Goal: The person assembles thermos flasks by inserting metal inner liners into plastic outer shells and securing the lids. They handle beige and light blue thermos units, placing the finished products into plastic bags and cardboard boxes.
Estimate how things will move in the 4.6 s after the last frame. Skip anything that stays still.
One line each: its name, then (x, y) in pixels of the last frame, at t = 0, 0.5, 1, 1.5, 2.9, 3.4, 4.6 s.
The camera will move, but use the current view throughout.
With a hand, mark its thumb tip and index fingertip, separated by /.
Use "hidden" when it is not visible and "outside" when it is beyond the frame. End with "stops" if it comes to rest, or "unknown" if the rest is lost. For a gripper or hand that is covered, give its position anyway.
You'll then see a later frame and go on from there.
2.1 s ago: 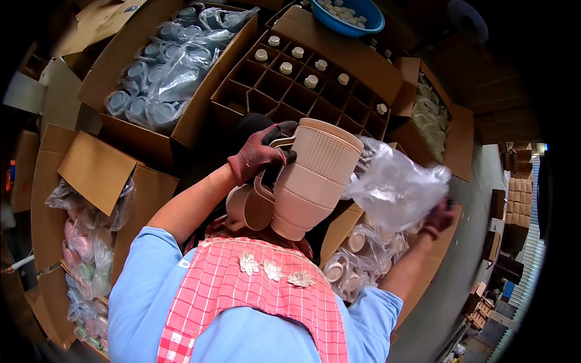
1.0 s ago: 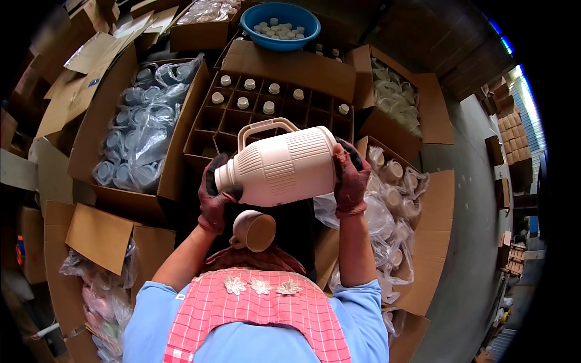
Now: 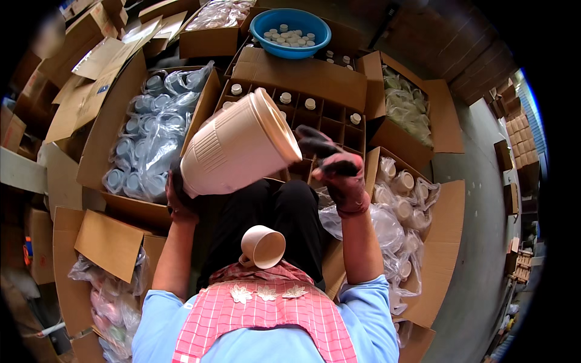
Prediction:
beige thermos shell: (236, 147) (252, 155) (234, 139) (237, 143) (241, 133) (227, 200) (225, 193)
beige thermos base ring: (279, 125) (297, 146) (270, 125) (271, 127) (295, 147) stops
silver thermos liner: (355, 119) (355, 119) (355, 119) (355, 119) (339, 119) (270, 241) (260, 176)
left hand: (183, 181)/(176, 165) (189, 172)/(188, 155) (182, 157)/(185, 150) (192, 150)/(205, 148) (215, 133)/(213, 122) (180, 174)/(199, 161) (187, 199)/(198, 188)
right hand: (330, 158)/(317, 140) (311, 134)/(299, 135) (287, 142)/(283, 135) (278, 153)/(284, 143) (381, 114)/(357, 90) (273, 191)/(279, 166) (282, 201)/(290, 172)

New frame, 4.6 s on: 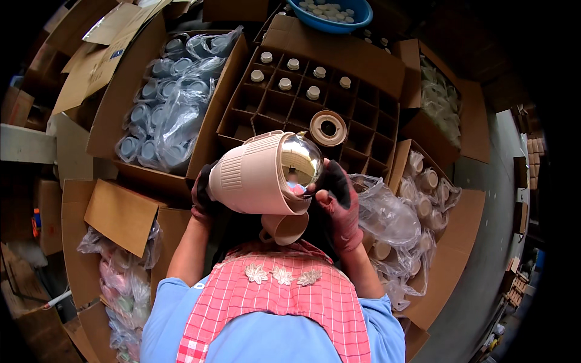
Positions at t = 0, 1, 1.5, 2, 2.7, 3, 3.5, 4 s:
beige thermos shell: (252, 175) (260, 182) (258, 180) (263, 179) (274, 177) (329, 183) (333, 190) (331, 195)
silver thermos liner: (298, 163) (308, 175) (305, 175) (310, 172) (310, 179) (310, 182) (315, 189) (322, 196)
left hand: (209, 177)/(220, 163) (199, 174)/(221, 158) (196, 175)/(219, 160) (198, 175)/(222, 158) (218, 187)/(211, 146) (309, 239)/(256, 122) (320, 244)/(277, 128) (315, 255)/(282, 135)
right hand: (318, 193)/(328, 160) (313, 179)/(322, 158) (307, 194)/(318, 156) (302, 186)/(313, 159) (327, 186)/(323, 162) (366, 176)/(344, 155) (363, 179)/(340, 158) (360, 187)/(338, 167)

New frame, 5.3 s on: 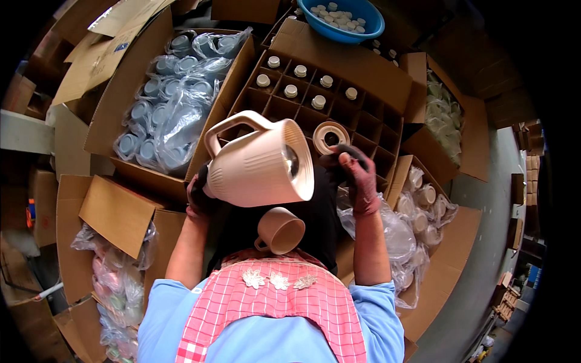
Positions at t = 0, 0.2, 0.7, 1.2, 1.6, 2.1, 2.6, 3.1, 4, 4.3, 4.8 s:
beige thermos shell: (257, 168) (246, 165) (242, 169) (251, 166) (255, 174) (262, 176) (273, 177) (262, 168) (274, 177) (271, 181) (275, 182)
beige thermos base ring: (330, 138) (332, 140) (330, 140) (327, 135) (304, 159) (314, 162) (336, 163) (314, 150) (327, 176) (323, 178) (328, 180)
silver thermos liner: (290, 162) (268, 160) (266, 165) (283, 160) hidden hidden hidden hidden hidden hidden hidden
left hand: (206, 173)/(220, 160) (200, 173)/(217, 160) (187, 173)/(206, 163) (197, 172)/(212, 166) (206, 173)/(216, 173) (203, 176)/(219, 172) (221, 200)/(218, 170) (205, 174)/(220, 168) (210, 171)/(227, 162) (207, 174)/(228, 164) (215, 168)/(230, 169)
right hand: (343, 155)/(334, 150) (329, 159)/(338, 147) (322, 163)/(330, 144) (337, 160)/(336, 141) (310, 207)/(321, 168) (307, 198)/(326, 169) (332, 152)/(333, 164) (331, 186)/(331, 162) (335, 202)/(340, 179) (321, 227)/(333, 190) (322, 225)/(337, 190)

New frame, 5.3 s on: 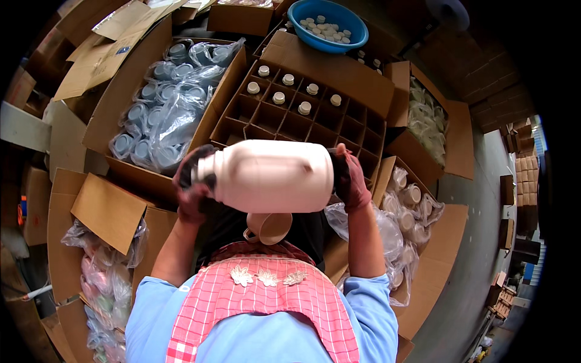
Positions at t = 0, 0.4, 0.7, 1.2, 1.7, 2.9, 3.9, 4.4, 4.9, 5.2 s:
beige thermos shell: (271, 177) (262, 169) (251, 163) (268, 200) (274, 199) (282, 186) (309, 182) (332, 238) (300, 212) (251, 191)
beige cup lid: (270, 227) (270, 227) (270, 227) (270, 227) (270, 227) (270, 227) (270, 227) (265, 234) (260, 241) (267, 245)
beige thermos base ring: (330, 177) (313, 161) (300, 154) (316, 201) (327, 194) (360, 187) (388, 181) (391, 249) (336, 186) (243, 145)
left hand: (201, 182)/(205, 153) (208, 170)/(219, 164) (216, 175)/(212, 161) (234, 184)/(241, 168) (216, 176)/(240, 161) (207, 192)/(209, 153) (235, 180)/(238, 147) (281, 235)/(290, 190) (267, 193)/(275, 178) (224, 203)/(225, 193)
right hand: (345, 144)/(329, 151) (310, 198)/(315, 158) (321, 178)/(310, 156) (319, 223)/(307, 221) (330, 223)/(316, 203) (333, 184)/(328, 174) (374, 186)/(372, 171) (372, 252)/(378, 237) (361, 181)/(360, 175) (285, 273)/(295, 240)

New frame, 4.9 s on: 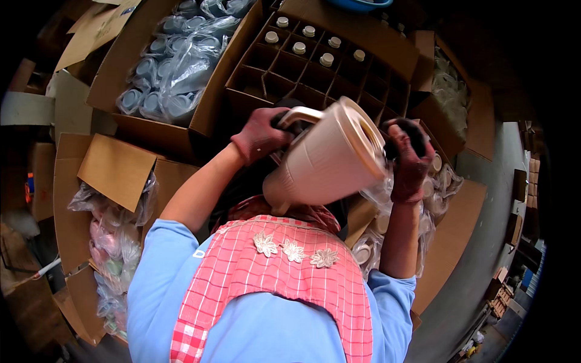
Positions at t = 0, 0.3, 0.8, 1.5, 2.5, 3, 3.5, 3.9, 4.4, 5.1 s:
beige thermos shell: (325, 162) (273, 136) (282, 123) (305, 157) (310, 150) (310, 150) (309, 146) (292, 125) (156, 151) (139, 150)
beige cup lid: (280, 192) (286, 197) (311, 188) (282, 205) (284, 198) (284, 198) (287, 198) (276, 192) (185, 191) (150, 195)
beige thermos base ring: (363, 138) (264, 89) (259, 74) (314, 124) (327, 114) (327, 114) (332, 112) hidden hidden hidden
clear plastic bag: (379, 191) (379, 191) (379, 191) (394, 184) (326, 68) (346, 73) (325, 107) (274, 108) (159, 158) (148, 162)
light blue thermos shell: (189, 73) (189, 73) (189, 73) (189, 73) (189, 73) (189, 73) (189, 73) (189, 73) (189, 73) (197, 64)
clear plastic bag: (186, 77) (186, 77) (186, 77) (186, 77) (186, 77) (186, 77) (186, 77) (186, 77) (186, 77) (195, 65)
left hand: (290, 137)/(299, 122) (241, 150)/(243, 138) (257, 154)/(263, 143) (260, 149)/(260, 132) (246, 86)/(253, 86) (309, 86)/(308, 55) (236, 168)/(245, 157) (250, 157)/(246, 137) (182, 166)/(183, 156) (149, 179)/(152, 171)
right hand: (395, 131)/(393, 125) (306, 227)/(320, 191) (347, 184)/(319, 163) (387, 144)/(410, 147) (393, 137)/(383, 114) (389, 111)/(377, 92) (346, 206)/(337, 193) (301, 224)/(290, 211) (235, 105)/(228, 94) (213, 63)/(213, 63)

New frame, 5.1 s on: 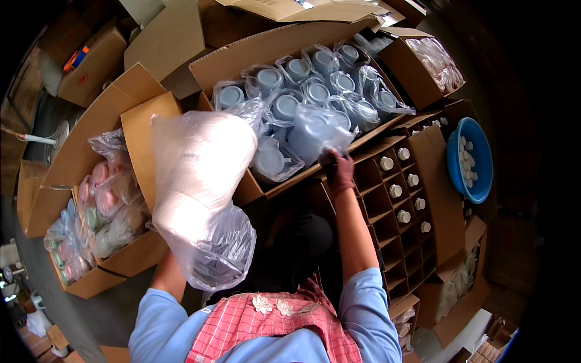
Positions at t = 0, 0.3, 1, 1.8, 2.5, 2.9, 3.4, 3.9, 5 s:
beige thermos shell: (202, 163) (254, 131) (294, 143) (320, 164) (320, 164) (320, 164) (320, 164) (320, 164) hidden
beige cup lid: (182, 218) (206, 158) (309, 126) (322, 152) (322, 152) (322, 152) (322, 152) (322, 152) hidden
clear plastic bag: (204, 191) (238, 153) (289, 146) (308, 167) (308, 167) (308, 167) (308, 167) (308, 167) hidden
light blue thermos shell: (318, 132) (381, 134) (414, 242) (360, 254) (367, 317) (360, 331) (363, 323) (386, 314) (367, 231)
light blue cup lid: hidden hidden hidden (282, 285) (313, 323) (308, 333) (306, 323) (327, 315) (307, 310)
clear plastic bag: (316, 133) (386, 135) (422, 248) (336, 269) outside (408, 293) stops
left hand: (193, 204)/(200, 197) (215, 154)/(225, 150) (276, 143)/(273, 139) (354, 251)/(368, 250) (351, 313)/(373, 277) (335, 344)/(361, 299) (305, 339)/(337, 315) (311, 324)/(336, 295) (310, 243)/(323, 211)
right hand: (331, 148)/(330, 146) (445, 188)/(439, 178) (452, 277)/(448, 271) (284, 348)/(281, 331) outside (418, 327)/(430, 324) (407, 306)/(407, 299) (429, 330)/(430, 324) (430, 293)/(422, 284)

